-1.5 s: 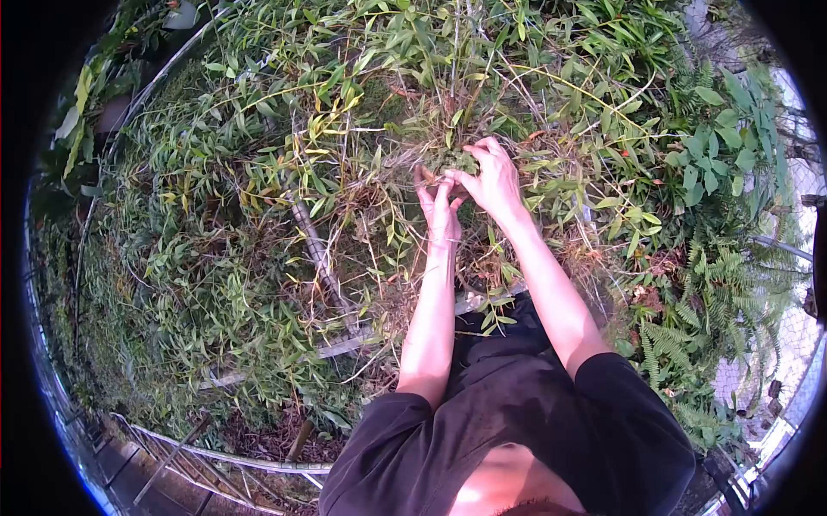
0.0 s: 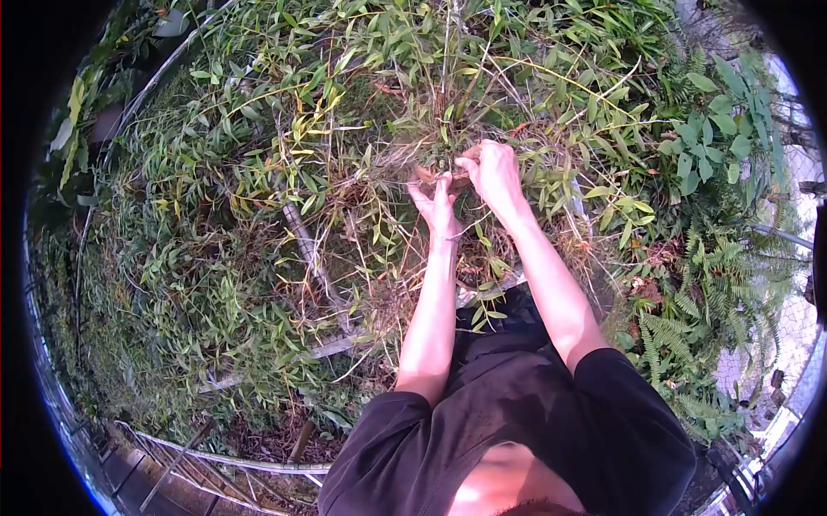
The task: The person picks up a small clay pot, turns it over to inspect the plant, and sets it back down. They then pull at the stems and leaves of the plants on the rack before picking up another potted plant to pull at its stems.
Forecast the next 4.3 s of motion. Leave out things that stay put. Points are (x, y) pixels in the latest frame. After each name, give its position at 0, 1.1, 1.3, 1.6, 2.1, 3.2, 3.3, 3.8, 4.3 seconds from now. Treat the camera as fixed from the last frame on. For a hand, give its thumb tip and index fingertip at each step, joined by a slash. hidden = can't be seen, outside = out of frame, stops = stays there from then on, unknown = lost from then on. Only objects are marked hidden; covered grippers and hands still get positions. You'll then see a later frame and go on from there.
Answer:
small clay pot with leafy plant: (442, 174) (445, 172) (445, 171) (445, 171) (440, 174) (450, 172) stops
left hand: (444, 174)/(418, 168) (449, 173)/(421, 168) (446, 172)/(419, 169) (445, 173)/(419, 170) (451, 181)/(414, 169) (439, 176)/(427, 160) (434, 170)/(426, 156) (441, 155)/(433, 152) (427, 158)/(439, 151)
right hand: (458, 162)/(469, 157) (466, 158)/(475, 159) (490, 142)/(497, 144) (655, 115)/(667, 113) (449, 158)/(454, 157) (464, 154)/(468, 149) (471, 145)/(479, 141) (686, 145)/(693, 145) (472, 155)/(473, 152)

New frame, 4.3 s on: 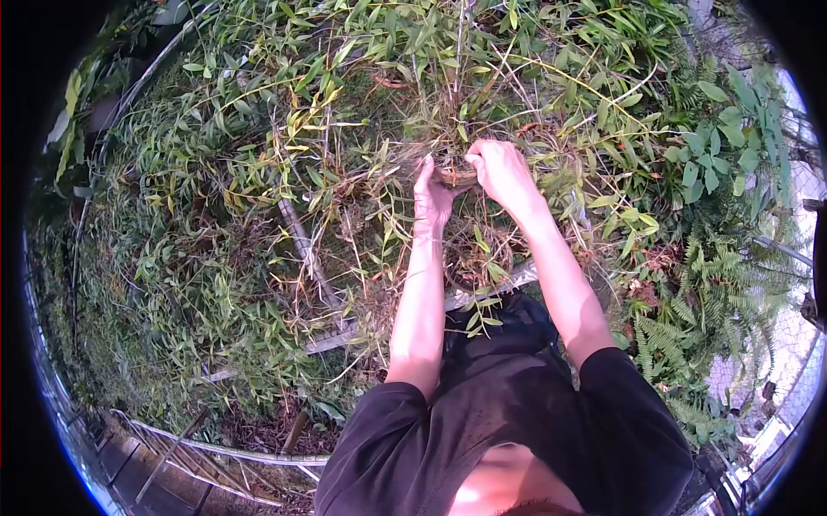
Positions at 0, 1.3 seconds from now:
right hand: (474, 157)/(475, 154) (459, 152)/(464, 140)

